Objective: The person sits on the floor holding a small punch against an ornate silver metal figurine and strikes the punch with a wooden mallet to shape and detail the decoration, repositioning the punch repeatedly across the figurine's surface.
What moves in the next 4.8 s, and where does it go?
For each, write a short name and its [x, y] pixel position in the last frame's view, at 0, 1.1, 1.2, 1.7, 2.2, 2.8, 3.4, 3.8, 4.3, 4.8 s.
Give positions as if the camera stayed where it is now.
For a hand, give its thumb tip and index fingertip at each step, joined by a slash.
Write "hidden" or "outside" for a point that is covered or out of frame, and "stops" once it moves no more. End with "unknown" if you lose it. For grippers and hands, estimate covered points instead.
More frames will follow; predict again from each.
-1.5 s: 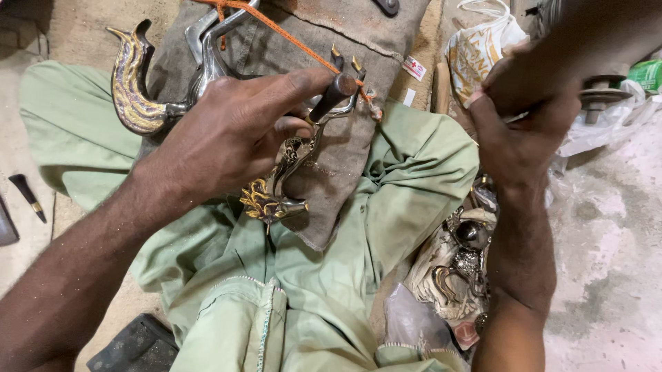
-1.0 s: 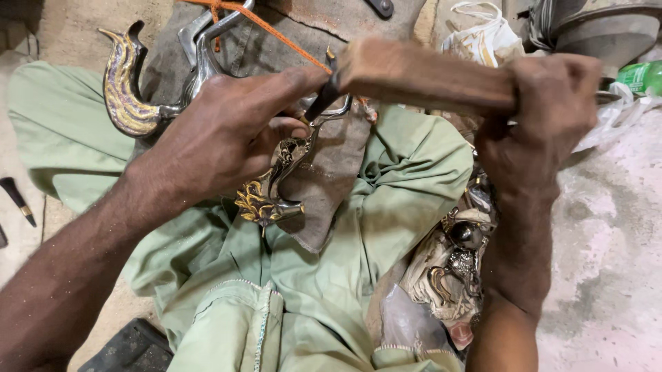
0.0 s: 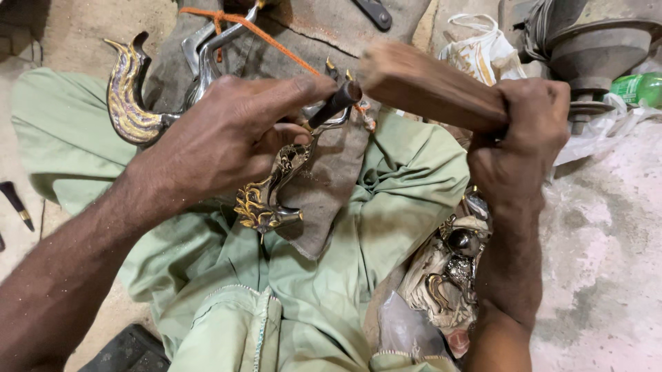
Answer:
wooden mallet stick: [443, 93] [436, 123] [444, 109] [458, 107] [532, 90] [465, 82] [444, 90] [435, 100] [517, 94] [478, 132]
left hand: [300, 131]/[335, 88] [313, 136]/[335, 82] [311, 138]/[340, 92] [305, 138]/[340, 95] [310, 134]/[335, 85] [298, 131]/[339, 80] [303, 131]/[334, 83] [314, 131]/[343, 82] [312, 131]/[350, 85] [307, 136]/[348, 91]
right hand: [475, 109]/[499, 87] [451, 150]/[481, 127] [442, 154]/[483, 120] [481, 119]/[510, 108] [471, 137]/[519, 120] [461, 128]/[490, 94] [472, 141]/[493, 105] [456, 147]/[484, 118] [454, 152]/[492, 132] [446, 162]/[478, 141]

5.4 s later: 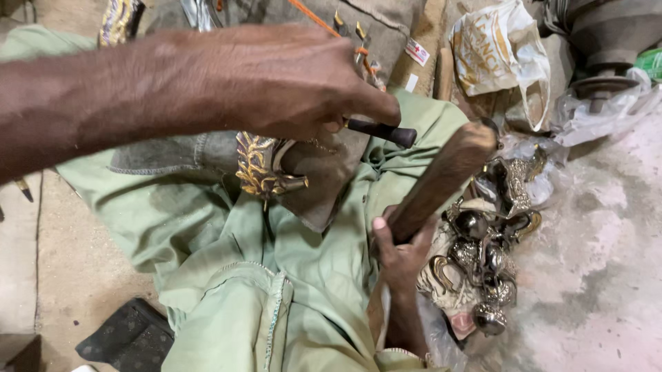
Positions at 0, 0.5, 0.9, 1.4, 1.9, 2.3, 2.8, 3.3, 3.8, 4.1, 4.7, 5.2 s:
dark-handled metal punch: [376, 130] [373, 136] [380, 121] [381, 119] [384, 119] [382, 122] [383, 121] [381, 124] [351, 41] [329, 61] [332, 55] [335, 51]
wooden mallet stick: [437, 184] [475, 219] [470, 188] [514, 193] [448, 168] [452, 170] [467, 175] [457, 180] [499, 147] [462, 63] [543, 17] [449, 17]
left hand: [334, 129]/[380, 119] [330, 140]/[374, 121] [330, 125]/[383, 104] [337, 122]/[371, 96] [334, 127]/[380, 99] [340, 115]/[375, 97] [335, 111]/[387, 93] [325, 116]/[362, 92] [327, 84]/[371, 20] [312, 97]/[328, 38] [299, 96]/[327, 29] [302, 95]/[328, 28]
right hand: [381, 223]/[406, 207] [390, 225]/[426, 212] [403, 216]/[439, 200] [420, 209]/[440, 194] [403, 205]/[435, 190] [405, 208]/[434, 193] [405, 202]/[438, 182] [412, 208]/[452, 189] [431, 186]/[471, 179] [462, 117]/[501, 82] [509, 63]/[526, 20] [496, 64]/[527, 12]

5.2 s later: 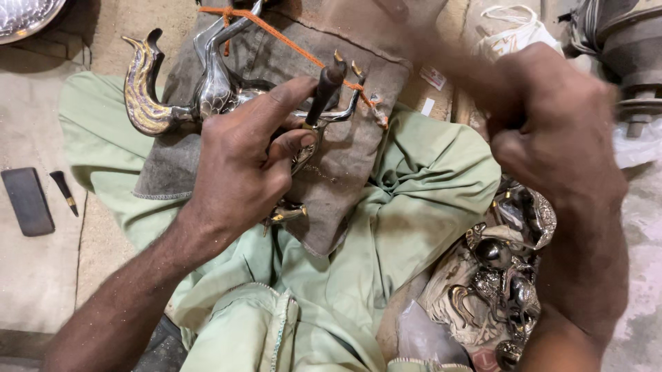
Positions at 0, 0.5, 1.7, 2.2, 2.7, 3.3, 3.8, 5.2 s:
dark-handled metal punch: [322, 96] [324, 101] [325, 107] [320, 106] [181, 45] [39, 15] outside [290, 65]
wooden mallet stick: [440, 57] [445, 75] [464, 90] [603, 80] [533, 90] [490, 118] [431, 42] [404, 116]
ornate silver horse figurine: [264, 121] [264, 121] [264, 121] [264, 121] [264, 121] [264, 121] [240, 122] [269, 123]
left hand: [294, 135]/[311, 78] [295, 137]/[315, 80] [292, 138]/[323, 79] [293, 134]/[321, 77] [211, 88]/[166, 16] [96, 71]/outside outside [240, 91]/[288, 41]
right hand: [491, 100]/[517, 51] [484, 108]/[511, 89] [530, 127]/[545, 108] [534, 125]/[553, 112] [499, 168]/[523, 136] [407, 178]/[431, 163] [336, 168]/[358, 131] [419, 195]/[428, 168]

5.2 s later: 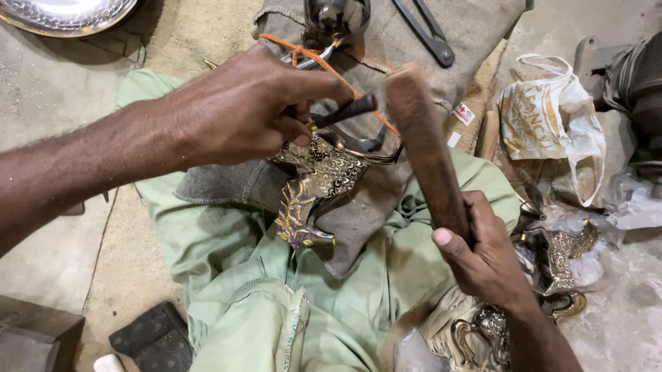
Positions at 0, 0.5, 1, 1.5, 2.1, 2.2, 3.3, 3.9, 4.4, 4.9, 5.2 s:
dark-handled metal punch: [341, 114] [337, 107] [341, 107] [342, 109] [349, 104] [354, 118] [345, 112] [345, 107] [349, 106] [352, 110] [361, 98]
wooden mallet stick: [429, 160] [489, 142] [426, 155] [485, 154] [451, 171] [453, 173] [465, 161] [434, 148] [496, 147] [424, 157] [436, 145]
left hand: [296, 129]/[343, 95] [289, 119]/[339, 84] [303, 120]/[345, 86] [298, 121]/[354, 89] [307, 118]/[355, 92] [314, 120]/[373, 98] [305, 128]/[361, 91] [302, 118]/[357, 86] [307, 122]/[363, 83] [307, 118]/[360, 90] [323, 117]/[363, 80]
right hand: [435, 233]/[445, 208] [447, 222]/[457, 190] [446, 232]/[455, 205] [434, 237]/[445, 207] [423, 242]/[443, 214] [412, 238]/[440, 211] [431, 207]/[472, 179] [441, 199]/[483, 161] [439, 200]/[481, 162] [428, 212]/[461, 178] [425, 214]/[457, 175]

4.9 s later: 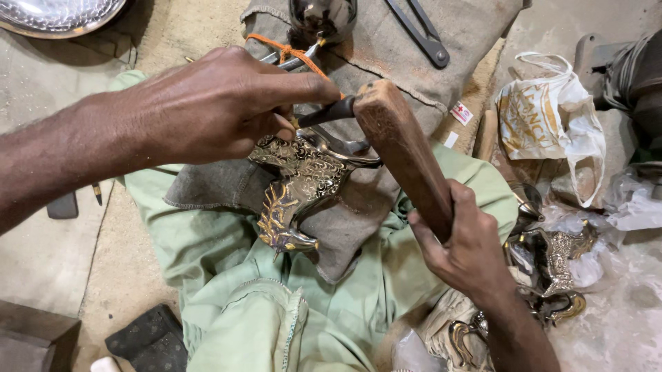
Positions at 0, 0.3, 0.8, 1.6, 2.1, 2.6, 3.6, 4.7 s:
dark-handled metal punch: [326, 115] [338, 101] [339, 106] [337, 88] [340, 91] [340, 96] [285, 101] [285, 107]
wooden mallet stick: [409, 160] [422, 147] [417, 151] [465, 120] [477, 120] [425, 141] [444, 98] [482, 95]
left hand: [280, 123]/[332, 94] [299, 122]/[339, 83] [298, 120]/[344, 90] [305, 116]/[337, 74] [306, 115]/[344, 76] [298, 118]/[340, 78] [234, 122]/[286, 81] [243, 124]/[293, 87]
right hand: [414, 217]/[447, 182] [411, 218]/[443, 178] [419, 222]/[448, 185] [435, 204]/[455, 174] [436, 207]/[461, 168] [431, 216]/[454, 173] [441, 176]/[478, 136] [417, 191]/[453, 144]

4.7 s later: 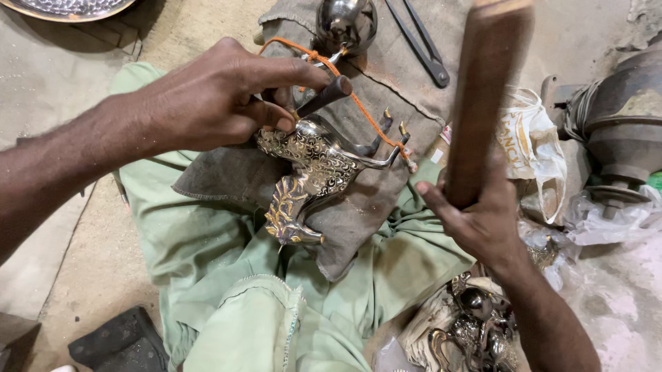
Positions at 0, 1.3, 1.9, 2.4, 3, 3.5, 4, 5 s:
dark-handled metal punch: [321, 99] [333, 93] [331, 87] [333, 85] [335, 84] [335, 85] [330, 81] [341, 79]
wooden mallet stick: [483, 109] [441, 113] [474, 100] [451, 99] [432, 111] [501, 95] [418, 123] [507, 89]
left hand: [277, 112]/[332, 82] [290, 110]/[339, 76] [297, 110]/[338, 67] [302, 107]/[340, 67] [309, 112]/[342, 66] [301, 109]/[341, 68] [297, 104]/[346, 68] [313, 115]/[349, 71]
right hand: [421, 190]/[455, 149] [428, 179]/[468, 148] [425, 174]/[462, 136] [436, 173]/[478, 142] [428, 182]/[464, 146] [427, 181]/[465, 142] [422, 190]/[451, 151] [439, 180]/[464, 143]

